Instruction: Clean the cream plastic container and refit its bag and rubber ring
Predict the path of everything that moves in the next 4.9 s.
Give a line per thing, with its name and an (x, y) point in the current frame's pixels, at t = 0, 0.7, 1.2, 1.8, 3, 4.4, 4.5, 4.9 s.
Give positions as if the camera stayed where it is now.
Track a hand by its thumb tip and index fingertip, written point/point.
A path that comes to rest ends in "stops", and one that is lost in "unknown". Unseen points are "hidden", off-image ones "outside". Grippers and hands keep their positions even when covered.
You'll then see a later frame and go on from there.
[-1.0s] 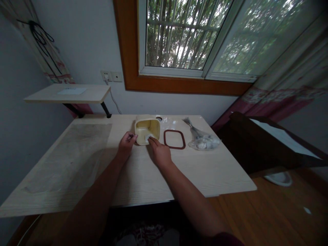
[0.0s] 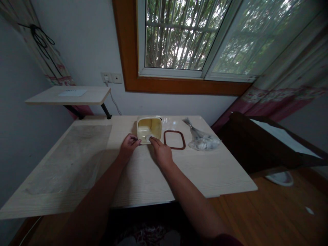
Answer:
small white wipe: (148, 139) (144, 142) (144, 142) (143, 143) (145, 142) (143, 142) (142, 143) (145, 142)
right hand: (156, 147)/(150, 139) (147, 148)/(146, 140) (147, 149)/(146, 140) (143, 152)/(145, 141) (146, 150)/(147, 143) (146, 149)/(145, 142) (145, 150)/(144, 143) (147, 148)/(147, 142)

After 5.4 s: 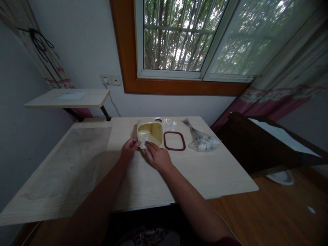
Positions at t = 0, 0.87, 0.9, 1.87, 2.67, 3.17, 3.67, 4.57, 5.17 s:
right hand: (146, 151)/(145, 144) (150, 147)/(150, 142) (150, 147)/(150, 142) (146, 150)/(146, 144) (144, 145)/(147, 142) (148, 140)/(150, 135) unknown

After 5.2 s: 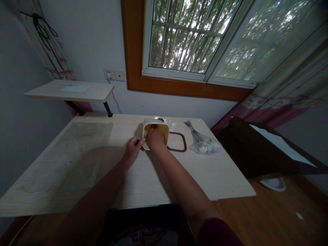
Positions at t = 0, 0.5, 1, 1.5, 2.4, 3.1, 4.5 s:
right hand: (150, 134)/(151, 131) (150, 136)/(152, 133) (149, 137)/(150, 139) (148, 137)/(149, 136) (144, 138)/(142, 133) (147, 134)/(149, 130) (144, 138)/(145, 138)

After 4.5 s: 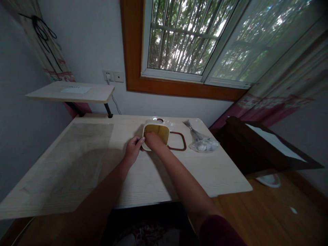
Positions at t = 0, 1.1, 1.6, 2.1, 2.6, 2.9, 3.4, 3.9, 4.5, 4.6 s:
right hand: (146, 137)/(146, 138) (154, 134)/(155, 133) (151, 138)/(153, 139) (146, 142)/(147, 144) (149, 149)/(148, 148) (147, 143)/(148, 142) (148, 142)/(148, 142) (147, 142)/(148, 141) (148, 143)/(147, 142) (148, 145)/(148, 144)

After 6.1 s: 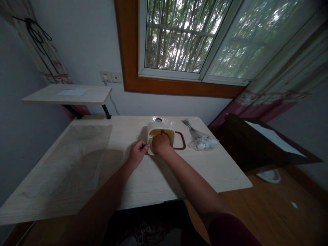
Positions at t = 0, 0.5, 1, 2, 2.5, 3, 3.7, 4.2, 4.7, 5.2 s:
left hand: (149, 145)/(145, 149) (148, 144)/(145, 148) (147, 144)/(144, 148) (147, 143)/(145, 148) (147, 143)/(144, 147) (146, 142)/(144, 146) (144, 140)/(142, 145) stops

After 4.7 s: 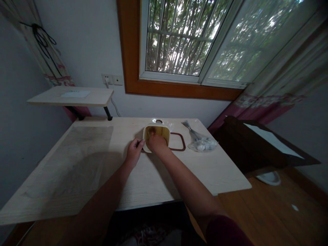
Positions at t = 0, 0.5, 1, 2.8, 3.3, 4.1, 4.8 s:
cream plastic container: (156, 137) (156, 137) (156, 138) (149, 134) (149, 137) (148, 138) (146, 136)
small white wipe: hidden hidden (150, 136) hidden hidden (144, 145) (141, 145)
left hand: (143, 141)/(142, 146) (143, 141)/(142, 146) (143, 141)/(142, 146) (137, 138)/(137, 140) (137, 138)/(134, 140) (137, 140)/(134, 146) (135, 140)/(133, 146)
right hand: (149, 138)/(152, 134) (148, 139)/(150, 134) (147, 141)/(149, 142) (154, 151)/(153, 150) (159, 150)/(157, 152) (148, 158)/(145, 148) (144, 159)/(142, 146)

